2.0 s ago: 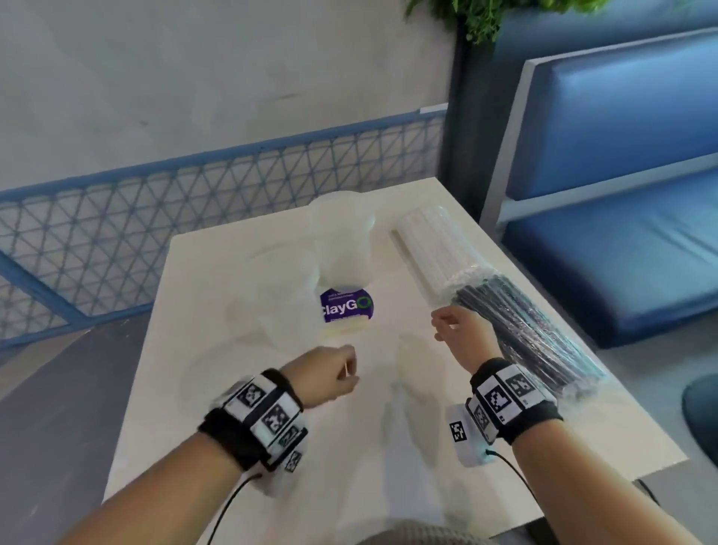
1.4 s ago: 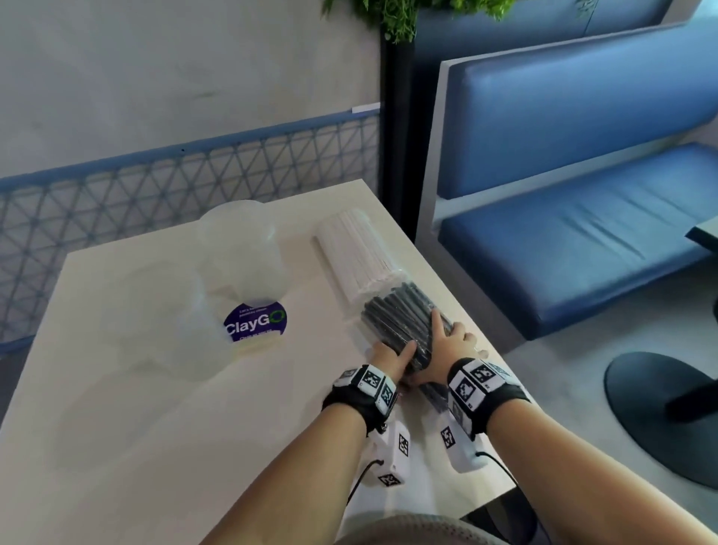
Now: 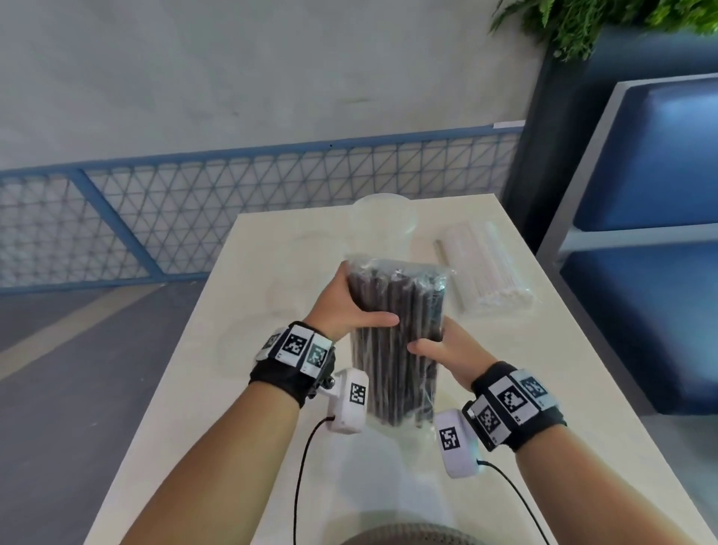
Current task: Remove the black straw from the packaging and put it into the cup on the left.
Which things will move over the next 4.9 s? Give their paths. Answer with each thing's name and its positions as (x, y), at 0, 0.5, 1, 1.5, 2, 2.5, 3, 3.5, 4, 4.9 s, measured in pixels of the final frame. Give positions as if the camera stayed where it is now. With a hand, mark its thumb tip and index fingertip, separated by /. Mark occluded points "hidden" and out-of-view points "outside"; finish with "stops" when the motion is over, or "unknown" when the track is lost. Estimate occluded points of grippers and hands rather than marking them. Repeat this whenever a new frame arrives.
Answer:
clear plastic bag for black straws: (397, 340) (303, 300) (252, 360) (193, 357) (182, 330) (189, 328) (199, 323) (207, 307) (213, 303) (218, 303)
left hand: (392, 316)/(368, 265) (253, 285)/(250, 283) (261, 375)/(179, 317) (242, 374)/(230, 331) (229, 340)/(208, 304) (232, 341)/(207, 308) (235, 347)/(218, 307) (249, 326)/(226, 290) (256, 322)/(229, 282) (247, 316)/(228, 286)
right hand: (401, 346)/(395, 316) (372, 335)/(384, 303) (299, 373)/(320, 327) (251, 360)/(271, 310) (272, 316)/(272, 319) (289, 299)/(291, 296) (275, 260)/(273, 263) (264, 263)/(248, 243) (231, 275)/(225, 268) (232, 269)/(255, 236)

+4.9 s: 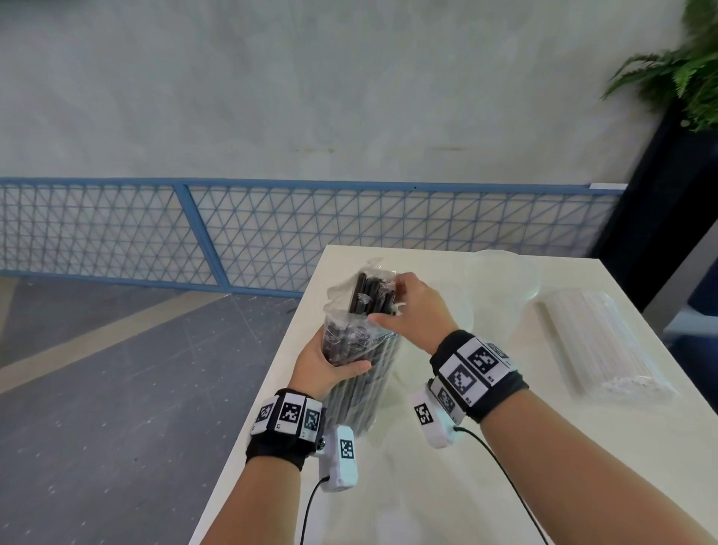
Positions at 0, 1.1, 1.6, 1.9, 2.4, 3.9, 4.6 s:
clear plastic bag for black straws: (361, 354) (364, 360) (370, 358) (372, 360) (371, 361) (359, 338) (361, 344)
bunch of wrapped black straws: (374, 297) (386, 290) (407, 284) (418, 276) (414, 267) (494, 237) (458, 308)
left hand: (367, 365)/(347, 328) (376, 369)/(358, 333) (380, 374)/(364, 332) (384, 371)/(367, 335) (377, 371)/(363, 333) (365, 341)/(348, 330) (367, 345)/(353, 328)
right hand: (367, 316)/(388, 284) (370, 266)/(383, 270) (374, 296)/(396, 278) (387, 269)/(399, 267) (375, 297)/(378, 276) (460, 232)/(478, 225) (399, 264)/(408, 253)

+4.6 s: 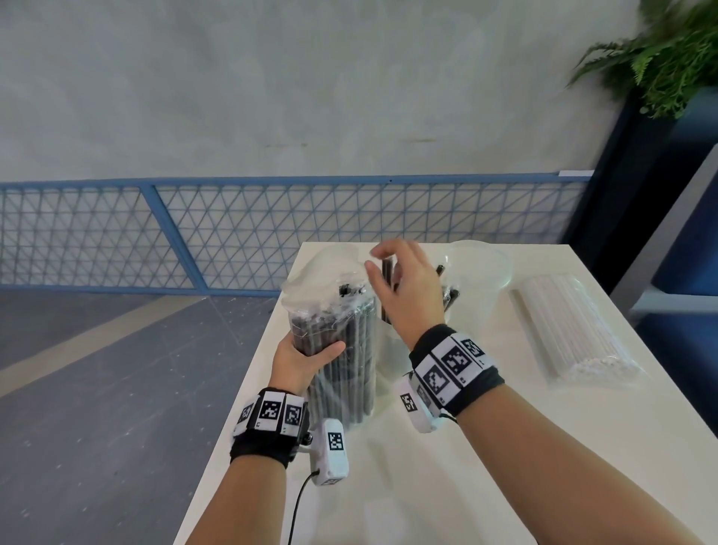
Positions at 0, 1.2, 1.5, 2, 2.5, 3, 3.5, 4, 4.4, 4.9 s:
clear plastic bag for black straws: (337, 343) (330, 352) (332, 352) (341, 363) (340, 349) (341, 350) (339, 353) (333, 349) (340, 348) (342, 351)
bunch of wrapped black straws: hidden hidden hidden (361, 327) (373, 305) (380, 297) (414, 266) (452, 252) (430, 255) (405, 296)
left hand: (342, 344)/(327, 327) (334, 361)/(322, 334) (340, 359)/(323, 331) (351, 366)/(330, 331) (351, 359)/(332, 328) (351, 359)/(337, 332) (354, 359)/(337, 334) (340, 350)/(326, 334) (343, 348)/(331, 328) (347, 350)/(332, 329)
right hand: (369, 260)/(377, 248) (338, 337)/(345, 290) (341, 346)/(342, 293) (346, 339)/(361, 304) (359, 276)/(368, 273) (350, 308)/(360, 290) (392, 254)/(395, 260) (435, 236)/(441, 238) (402, 247)/(421, 240) (404, 276)/(394, 268)

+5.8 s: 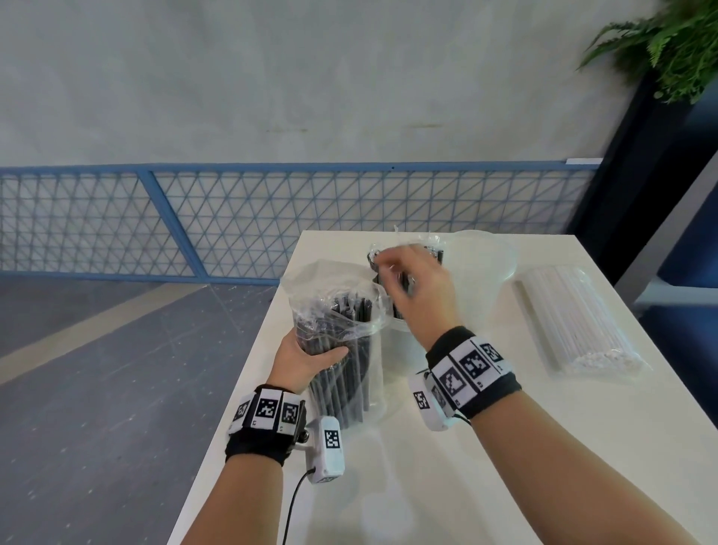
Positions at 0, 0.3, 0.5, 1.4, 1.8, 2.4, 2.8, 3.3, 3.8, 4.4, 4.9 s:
clear plastic bag for black straws: (340, 346) (339, 355) (343, 362) (342, 363) (340, 363) (336, 359) (334, 360) (335, 353) (338, 353) (340, 352) (343, 365)
bunch of wrapped black straws: hidden hidden hidden (371, 329) (399, 298) (401, 290) (455, 254) (435, 250) (414, 268) (408, 283) hidden
left hand: (346, 350)/(332, 325) (350, 362)/(337, 334) (355, 369)/(336, 333) (351, 364)/(342, 341) (354, 366)/(346, 346) (352, 364)/(342, 341) (344, 358)/(334, 342) (346, 345)/(337, 334) (345, 351)/(340, 338) (347, 348)/(335, 334) (373, 384)/(350, 322)
right hand: (384, 266)/(381, 256) (346, 334)/(349, 288) (344, 348)/(350, 298) (357, 307)/(364, 295) (402, 247)/(411, 246) (379, 277)/(387, 274) (445, 230)/(451, 233) (409, 251)/(422, 244) (387, 233)/(420, 184) (387, 268)/(390, 250) (331, 360)/(342, 323)

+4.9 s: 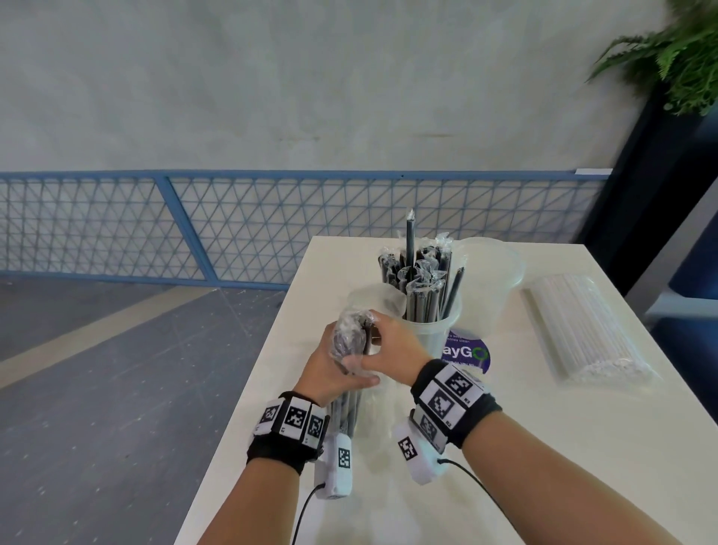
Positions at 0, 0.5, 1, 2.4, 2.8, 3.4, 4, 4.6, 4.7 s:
clear plastic bag for black straws: (352, 365) (361, 365) (363, 354) (343, 336) (335, 350) (343, 382) (354, 407) (345, 410) (343, 407)
bunch of wrapped black straws: hidden (372, 347) (393, 323) (418, 280) (417, 284) hidden hidden hidden hidden
left hand: (381, 385)/(359, 324) (393, 389)/(386, 342) (379, 374)/(370, 365) (334, 336)/(341, 334) (309, 333)/(328, 346) (320, 375)/(274, 383) (274, 373)/(272, 388) (273, 383)/(292, 362) (259, 385)/(270, 364)
right hand: (341, 360)/(352, 324) (349, 342)/(357, 342) (376, 285)/(381, 280) (396, 292)/(408, 278) (397, 308)/(432, 264) (405, 398)/(411, 379) (432, 413)/(432, 386) (380, 461)/(387, 408) (382, 460)/(389, 408)

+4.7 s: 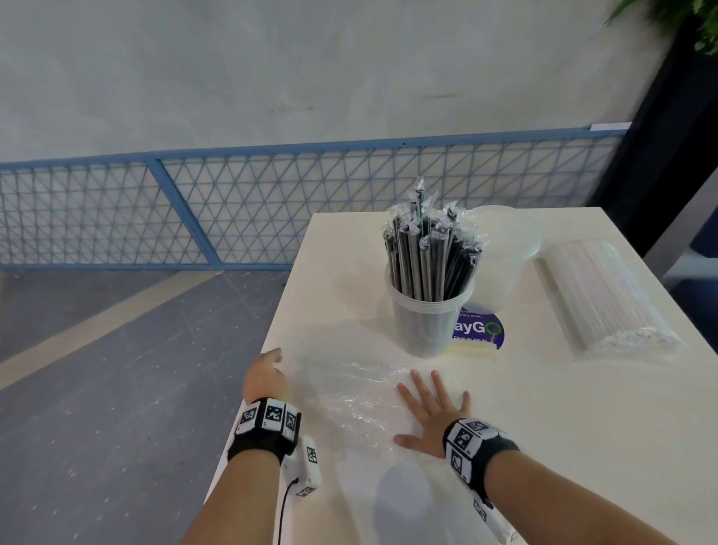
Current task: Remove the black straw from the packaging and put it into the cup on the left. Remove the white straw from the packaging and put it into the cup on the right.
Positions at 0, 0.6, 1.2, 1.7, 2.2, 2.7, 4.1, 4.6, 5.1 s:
clear plastic bag for black straws: (353, 391) (363, 401) (398, 377) stops
left hand: (267, 372)/(277, 349) (359, 453)/(341, 368) (398, 334)/(349, 253) (419, 295)/(412, 238) (434, 232)/(411, 161) (423, 224)/(425, 190) unknown
right hand: (396, 441)/(401, 388) (397, 448)/(404, 384) (428, 321)/(452, 298) (423, 270)/(457, 205) (434, 226)/(450, 177) (430, 232)/(428, 210) unknown

